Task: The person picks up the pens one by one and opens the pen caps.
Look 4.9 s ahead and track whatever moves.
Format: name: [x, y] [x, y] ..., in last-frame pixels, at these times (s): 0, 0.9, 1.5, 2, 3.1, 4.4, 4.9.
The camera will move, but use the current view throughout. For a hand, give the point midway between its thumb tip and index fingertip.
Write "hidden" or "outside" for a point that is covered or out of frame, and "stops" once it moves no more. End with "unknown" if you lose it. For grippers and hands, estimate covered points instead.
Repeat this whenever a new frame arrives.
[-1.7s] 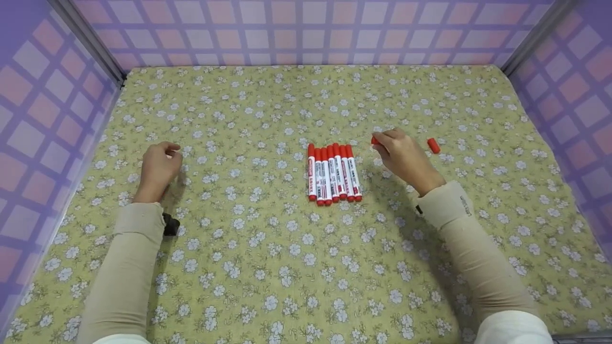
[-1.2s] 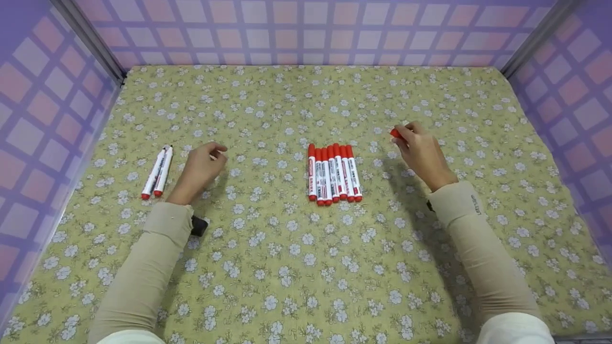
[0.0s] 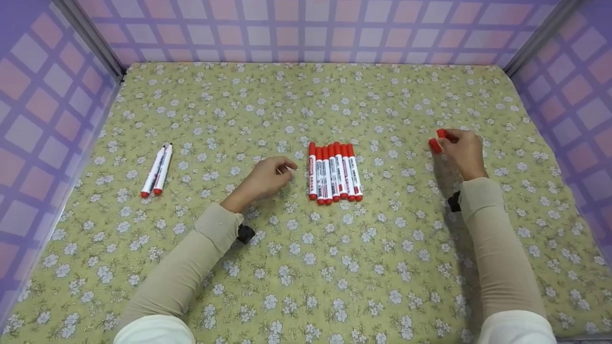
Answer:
red marker cap: [442, 133] [442, 144] stops
left hand: [292, 167] [300, 172] [302, 171] [307, 167] [310, 161] stops
right hand: [436, 132] [440, 141] [440, 142] [443, 140] [446, 139] stops

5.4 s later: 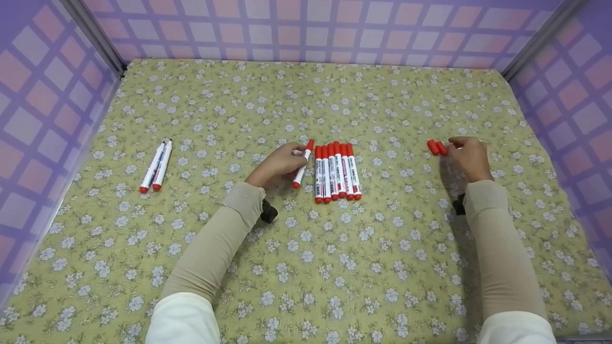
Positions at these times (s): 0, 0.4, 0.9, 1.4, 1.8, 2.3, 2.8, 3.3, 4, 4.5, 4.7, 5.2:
white marker with red lettering: [302, 167] [296, 163] [300, 149] [300, 154] [309, 159] [313, 163] [315, 165] [317, 170] stops
red marker cap: [310, 145] [310, 140] [317, 136] [324, 148] [333, 155] [335, 160] [333, 164] hidden hidden hidden hidden hidden
left hand: [304, 153] [300, 147] [303, 140] [313, 147] [320, 155] [325, 158] [325, 161] [324, 167] [325, 171] stops
right hand: [443, 139] [436, 137] [412, 133] [372, 139] [342, 149] [327, 159] [325, 161] [331, 167] stops

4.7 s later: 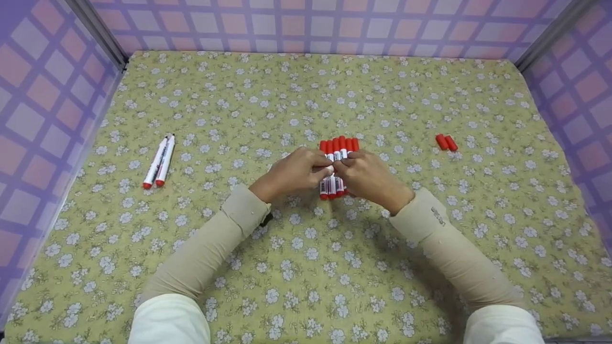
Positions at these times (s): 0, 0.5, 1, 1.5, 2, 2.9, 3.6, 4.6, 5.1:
white marker with red lettering: [324, 170] [324, 169] [322, 170] [318, 170] [313, 169] [288, 159] [263, 149] [198, 137] [169, 139]
left hand: [330, 167] [331, 169] [329, 168] [323, 168] [319, 166] [295, 156] [267, 144] [204, 129] [175, 130]

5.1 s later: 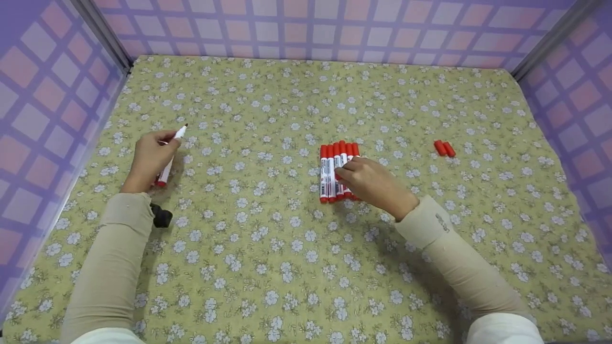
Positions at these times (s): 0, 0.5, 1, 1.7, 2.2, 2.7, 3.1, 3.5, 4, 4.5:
white marker with red lettering: [176, 138] [160, 143] [156, 149] [152, 157] [145, 167] stops
red marker cap: hidden hidden hidden hidden hidden hidden hidden hidden [382, 150] [406, 140]
left hand: [179, 132] [161, 136] [156, 144] [153, 149] [153, 149] [155, 143] [166, 138] [192, 138] [230, 142] [267, 147]
right hand: [334, 174] [334, 174] [334, 175] [334, 174] [335, 174] [337, 172] [342, 170] [354, 162] [377, 148] [402, 138]

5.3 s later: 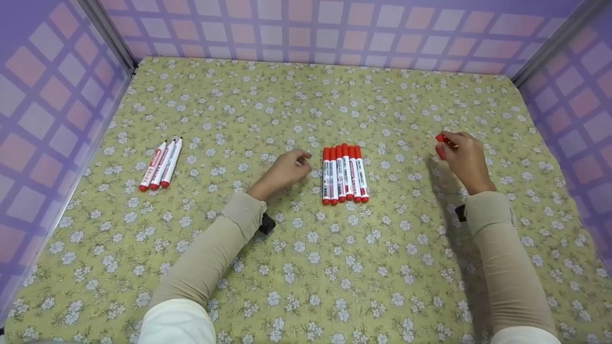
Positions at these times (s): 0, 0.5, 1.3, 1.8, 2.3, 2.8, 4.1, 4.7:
red marker cap: [441, 138] [457, 139] [459, 151] [456, 152] [455, 154] stops
white marker with red cap: [326, 176] [326, 176] [326, 176] [326, 176] [325, 177] [325, 177] [318, 169] [318, 166]
left hand: [308, 157] [319, 157] [324, 161] [325, 164] [324, 164] [325, 167] [321, 161] [328, 155]
right hand: [435, 135] [451, 136] [453, 147] [452, 150] [452, 152] [451, 152] [458, 144] [434, 134]

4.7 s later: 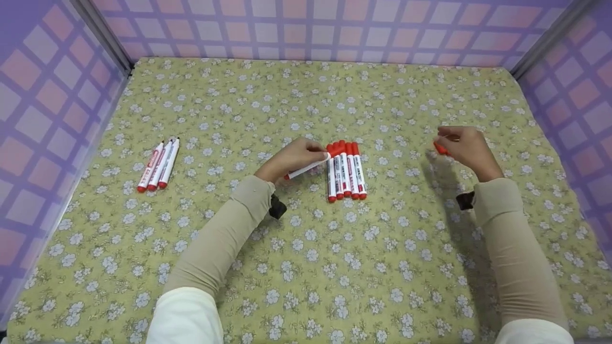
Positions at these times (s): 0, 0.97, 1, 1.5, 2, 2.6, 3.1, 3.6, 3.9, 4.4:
white marker with red cap: [315, 163] [324, 160] [324, 160] [327, 159] [328, 160] [331, 165] stops
left hand: [325, 152] [329, 157] [330, 157] [334, 156] [333, 157] [335, 162] [335, 165] stops
right hand: [431, 129] [356, 149] [354, 150] [335, 156] [330, 159] [335, 167] stops

